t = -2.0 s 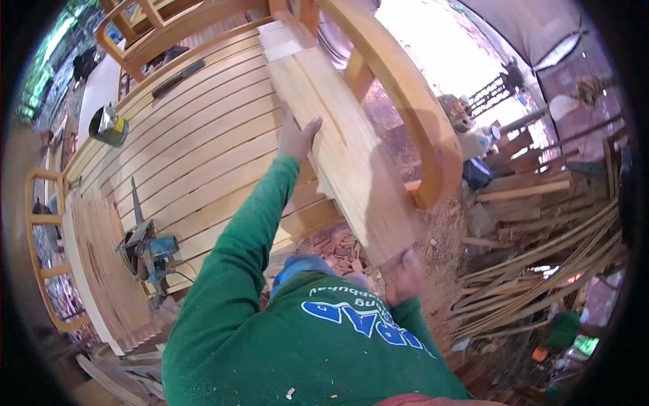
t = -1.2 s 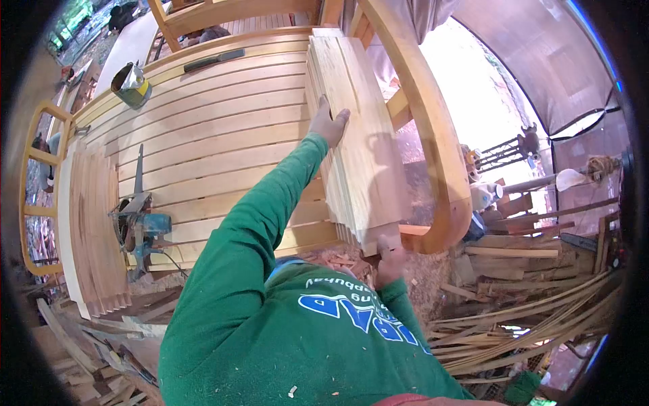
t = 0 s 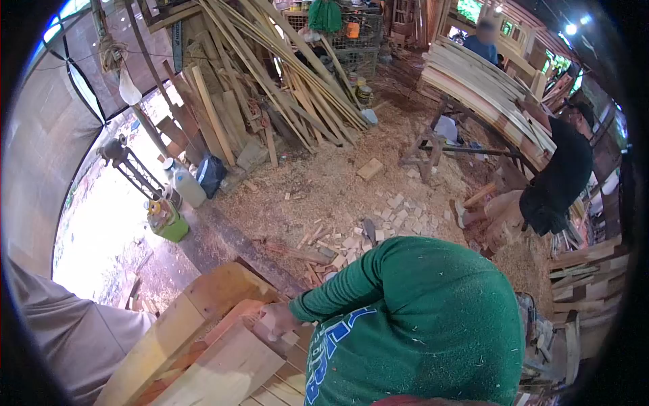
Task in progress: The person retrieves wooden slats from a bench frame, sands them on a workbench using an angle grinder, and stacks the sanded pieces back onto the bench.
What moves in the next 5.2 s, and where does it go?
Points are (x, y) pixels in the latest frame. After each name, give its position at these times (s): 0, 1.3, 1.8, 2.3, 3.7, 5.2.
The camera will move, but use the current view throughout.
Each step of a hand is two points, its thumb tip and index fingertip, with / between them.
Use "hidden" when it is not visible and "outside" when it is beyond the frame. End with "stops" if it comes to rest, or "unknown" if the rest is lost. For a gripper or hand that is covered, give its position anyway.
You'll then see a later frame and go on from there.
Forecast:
pale wooden slat with tenon ends: (218, 378) (222, 374) (226, 373) (223, 374) (213, 383) (225, 394)
left hand: (154, 361)/(149, 366) outside outside outside (273, 342)/(284, 366) (382, 187)/(379, 187)
right hand: (273, 341)/(262, 319) (268, 332)/(258, 319) (264, 334)/(254, 321) (269, 324)/(257, 315) (271, 332)/(266, 331) (381, 243)/(378, 247)

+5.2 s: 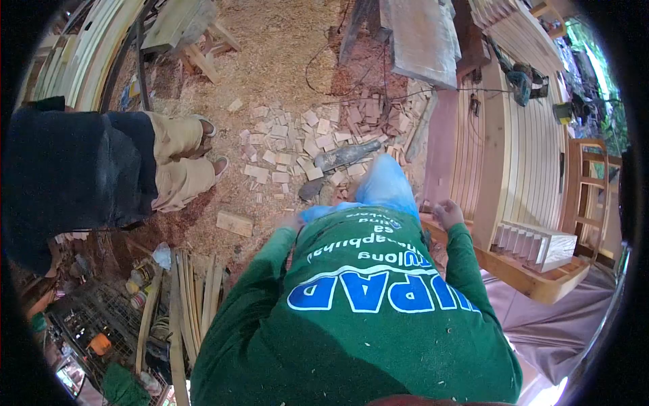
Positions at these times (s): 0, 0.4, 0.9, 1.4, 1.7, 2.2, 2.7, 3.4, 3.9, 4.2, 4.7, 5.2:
pale wooden slat with tenon ends: (537, 36) (537, 36) (537, 36) (537, 36) (537, 36) (537, 36) (537, 36) (537, 36) (539, 41) (538, 43) (519, 28) (504, 17)
left hand: (305, 219)/(301, 220) (278, 196)/(276, 196) (223, 116)/(223, 120) (232, 71)/(229, 80) (227, 41)/(226, 45) outside (251, 1)/(249, 3) outside outside outside outside outside
right hand: (435, 204)/(436, 204) (412, 200)/(414, 206) (317, 92)/(320, 93) (360, 76)/(362, 78) (329, 61)/(333, 65) outside/(325, 0) (372, 23)/(371, 32) outside (509, 2)/(504, 0) (512, 5)/(507, 3) outside outside

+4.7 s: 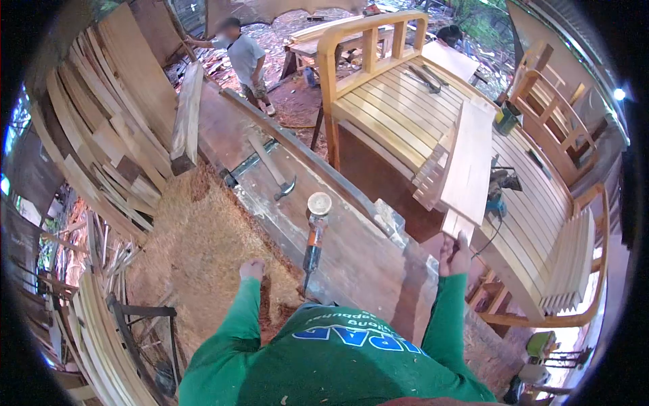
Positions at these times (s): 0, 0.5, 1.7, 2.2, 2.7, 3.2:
pale wooden slat with tenon ends: (469, 164) (462, 188) (458, 205) (405, 283) (390, 290) (384, 274)
orange and black angle grinder: (315, 233) (315, 233) (315, 233) (317, 226) (311, 226) (332, 234)
left hand: (262, 261)/(260, 261) (415, 206)/(413, 214) (412, 270)/(411, 252) (325, 250)/(308, 239) (317, 251)/(308, 248) (338, 261)/(341, 243)
right hand: (464, 233)/(457, 232) (444, 274)/(440, 269) (457, 239)/(465, 239) (419, 321)/(437, 314) (408, 317)/(419, 308) (391, 287)/(407, 271)

